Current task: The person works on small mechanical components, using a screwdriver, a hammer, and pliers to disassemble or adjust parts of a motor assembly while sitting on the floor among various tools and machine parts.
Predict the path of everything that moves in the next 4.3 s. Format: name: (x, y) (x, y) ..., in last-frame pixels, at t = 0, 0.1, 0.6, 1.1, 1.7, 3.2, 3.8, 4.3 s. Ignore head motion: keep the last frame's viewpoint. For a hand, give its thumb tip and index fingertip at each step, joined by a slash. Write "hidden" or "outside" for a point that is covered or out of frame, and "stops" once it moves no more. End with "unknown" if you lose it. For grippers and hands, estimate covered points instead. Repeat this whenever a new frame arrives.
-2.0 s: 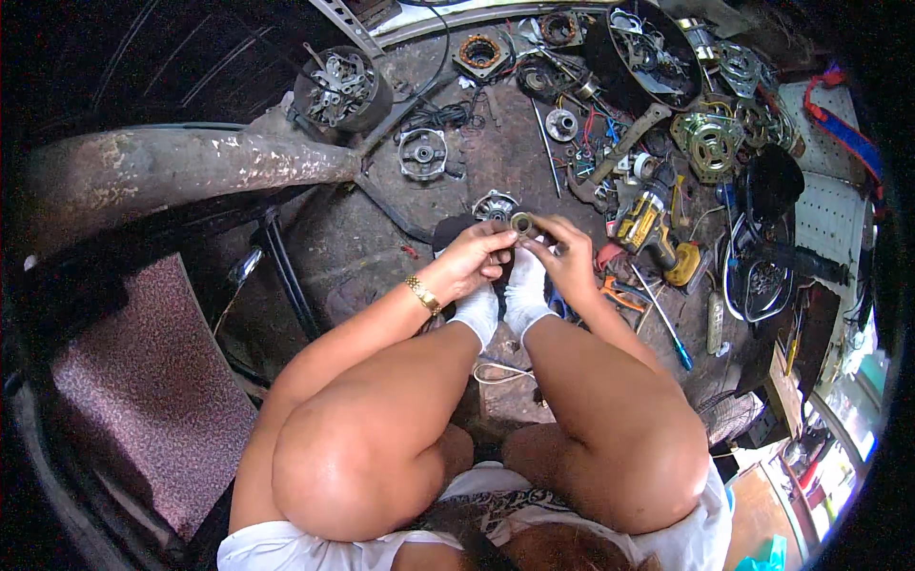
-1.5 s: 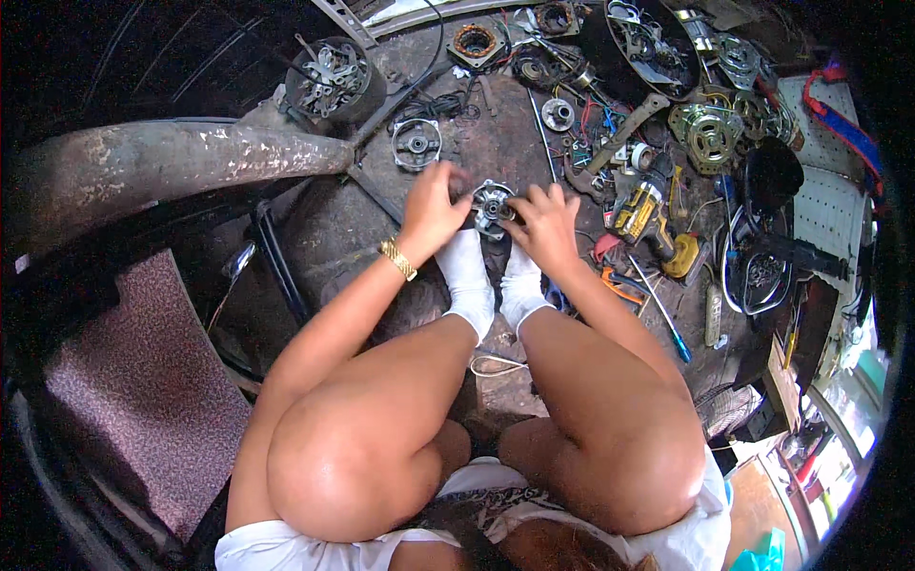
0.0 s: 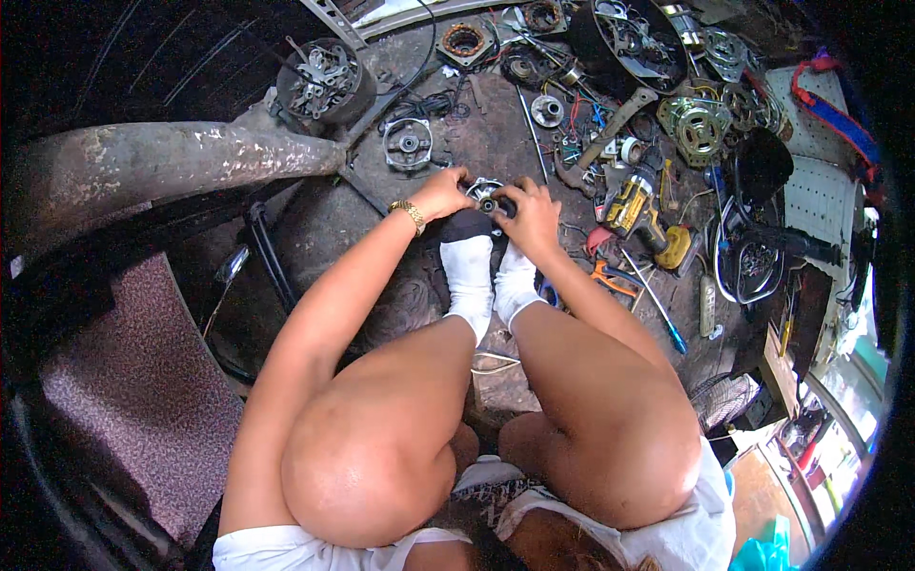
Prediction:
large blue-handled screwdriver: (603, 296) (603, 296) (603, 296) (603, 296) (603, 296) (603, 296) (603, 296) (638, 319)
left hand: (477, 206)/(471, 183) (474, 206)/(470, 182) (484, 204)/(471, 180) (478, 207)/(466, 182) (476, 206)/(463, 183) (478, 198)/(454, 187) (474, 199)/(452, 188) (478, 141)/(475, 112)
right hand: (498, 216)/(500, 196) (497, 217)/(498, 195) (498, 210)/(498, 185) (498, 208)/(492, 189) (497, 207)/(490, 192) (561, 205)/(560, 193) (589, 263)/(594, 251) (624, 306)/(641, 280)

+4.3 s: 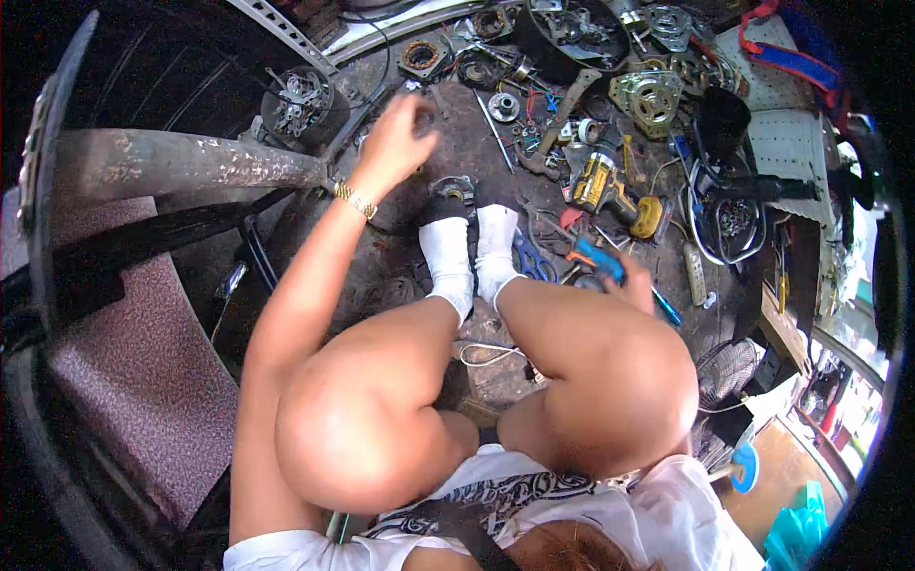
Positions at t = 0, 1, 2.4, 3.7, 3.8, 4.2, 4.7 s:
orange-handled pliers: (582, 274) (582, 274) (582, 274) (582, 274) (581, 248) (583, 255) (542, 191)
large blue-handled screwdriver: (589, 253) (458, 81) (476, 138) (512, 163) stops
claw hammer: (555, 127) (552, 121) (572, 93) (528, 195) stops
small metal bearing ring: hidden hidden hidden hidden hidden (438, 180) (429, 156)
left hand: (434, 137)/(429, 112) (497, 127)/(501, 69) (496, 158)/(491, 131) (451, 184)/(453, 176) (442, 195)/(449, 184) (444, 189)/(440, 178) (426, 148)/(430, 135)
right hand: (601, 274)/(613, 247) (559, 115)/(556, 102) (564, 120)/(568, 91) (577, 229)/(577, 219) (597, 255)/(598, 240) (594, 274)/(596, 256) (566, 252)/(554, 222)

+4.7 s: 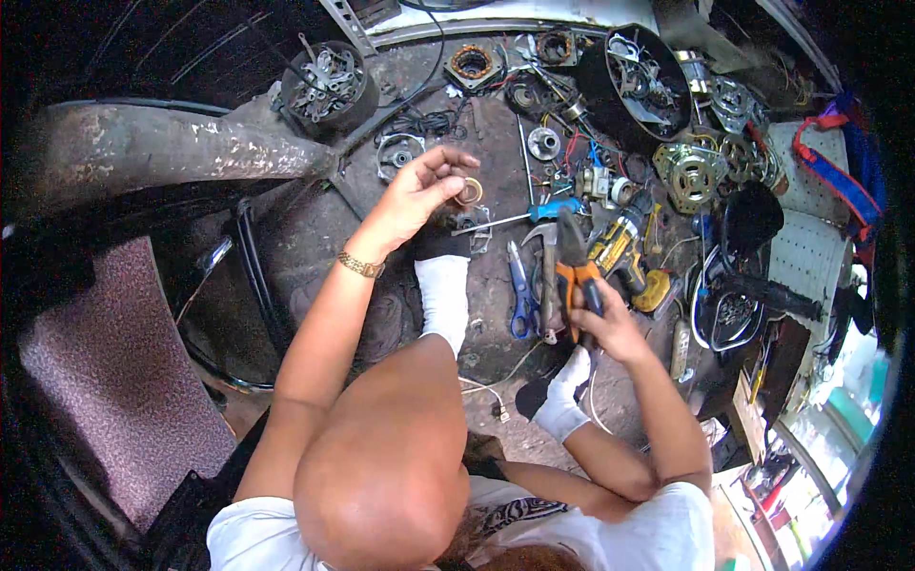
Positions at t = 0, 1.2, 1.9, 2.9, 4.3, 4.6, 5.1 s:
orange-handled pliers: (576, 268) (533, 263) (531, 270) (525, 285) (513, 310) stops
small metal bearing ring: (467, 191) (493, 214) (508, 221) (497, 193) (509, 226) (502, 214) (496, 212)
silver motor end cover: (470, 228) (470, 228) (470, 228) (470, 228) (476, 210) (479, 218) (481, 217)
left hand: (468, 182)/(474, 166) (500, 187)/(514, 184) (513, 192)/(520, 186) (491, 179)/(496, 166) (465, 209)/(466, 197) (471, 214)/(463, 195) (478, 213)/(470, 196)
right hand: (574, 322)/(571, 288) (533, 294)/(534, 262) (527, 302)/(522, 251) (530, 316)/(532, 276) (511, 234)/(517, 219) (499, 221)/(508, 206) (492, 224)/(504, 207)

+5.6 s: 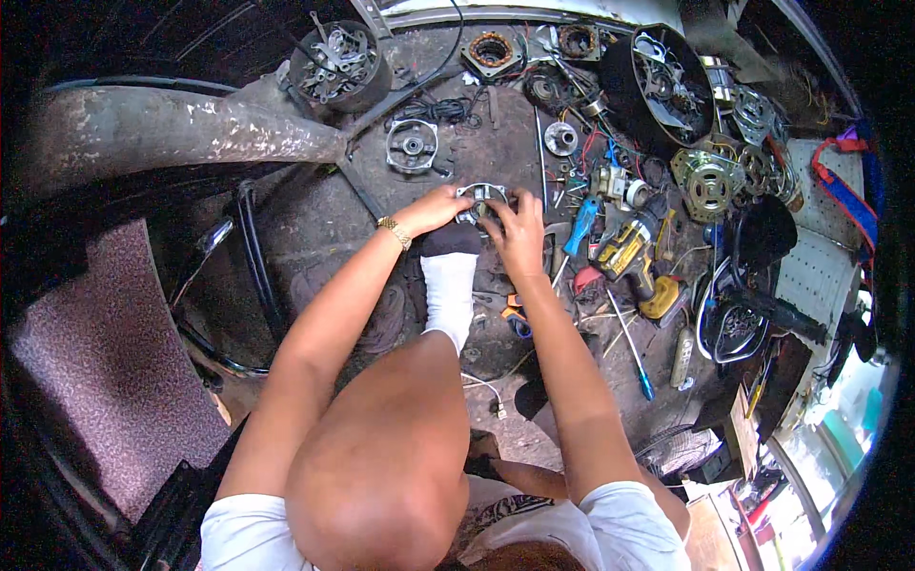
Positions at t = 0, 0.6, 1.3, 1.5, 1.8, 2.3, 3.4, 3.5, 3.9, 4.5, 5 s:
large blue-handled screwdriver: (578, 237) (578, 237) (578, 237) (578, 237) (578, 237) (578, 237) (585, 229) (568, 204) (544, 160) (523, 184) (510, 186)
claw hammer: (555, 236) (555, 236) (555, 236) (555, 236) (555, 236) (555, 236) (555, 236) (555, 236) (556, 238) (630, 253) (650, 245)
silver motor end cover: (482, 203) (480, 205) (478, 204) (484, 207) (478, 213) (473, 214) (475, 229) stops
left hand: (470, 204)/(472, 204) (469, 212)/(473, 206) (466, 212)/(465, 203) (473, 209)/(474, 211) (460, 218)/(455, 211) (459, 212)/(443, 214) (502, 196)/(486, 178) (536, 202)/(528, 182) (547, 193)/(564, 146) (537, 216)/(547, 186) (526, 214)/(531, 195)
right hand: (485, 221)/(493, 200) (486, 224)/(489, 205) (484, 222)/(484, 202) (492, 215)/(502, 183) (480, 226)/(485, 194) (480, 228)/(483, 198) (559, 272)/(567, 268) (547, 263)/(550, 254) (548, 254)/(569, 244) (622, 244)/(614, 256) (635, 243)/(632, 236)

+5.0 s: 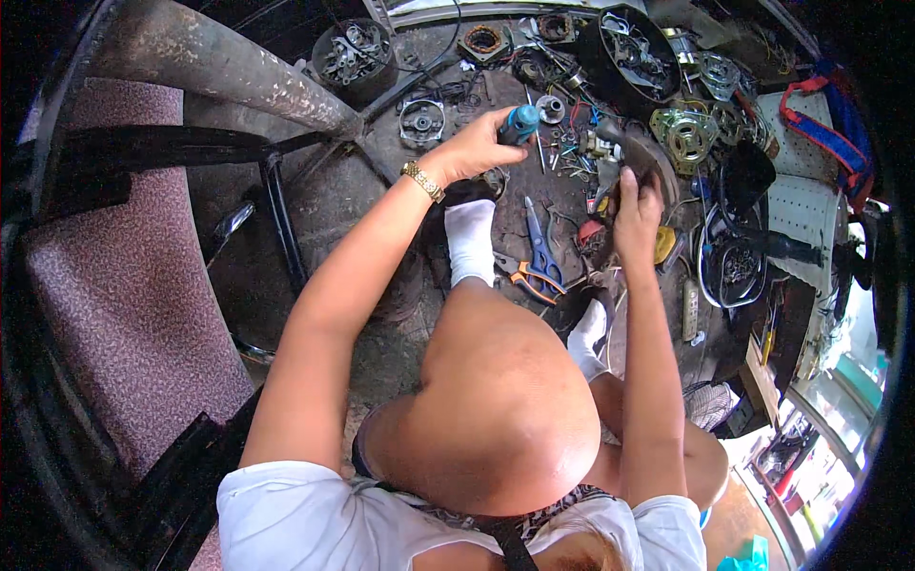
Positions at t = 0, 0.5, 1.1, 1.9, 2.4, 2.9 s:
large blue-handled screwdriver: (516, 128) (511, 123) (501, 125) (489, 124) (532, 127) (549, 143)
claw hammer: (639, 171) (562, 97) (634, 105) (571, 91) (674, 136) (656, 189)
left hand: (532, 156)/(533, 141) (523, 148)/(528, 137) (523, 151)/(517, 139) (510, 145)/(505, 138) (542, 157)/(539, 142) (551, 173)/(552, 159)
right hand: (626, 170)/(623, 169) (568, 108)/(574, 97) (624, 116)/(629, 99) (567, 113)/(571, 93) (665, 143)/(655, 135) (653, 191)/(639, 203)

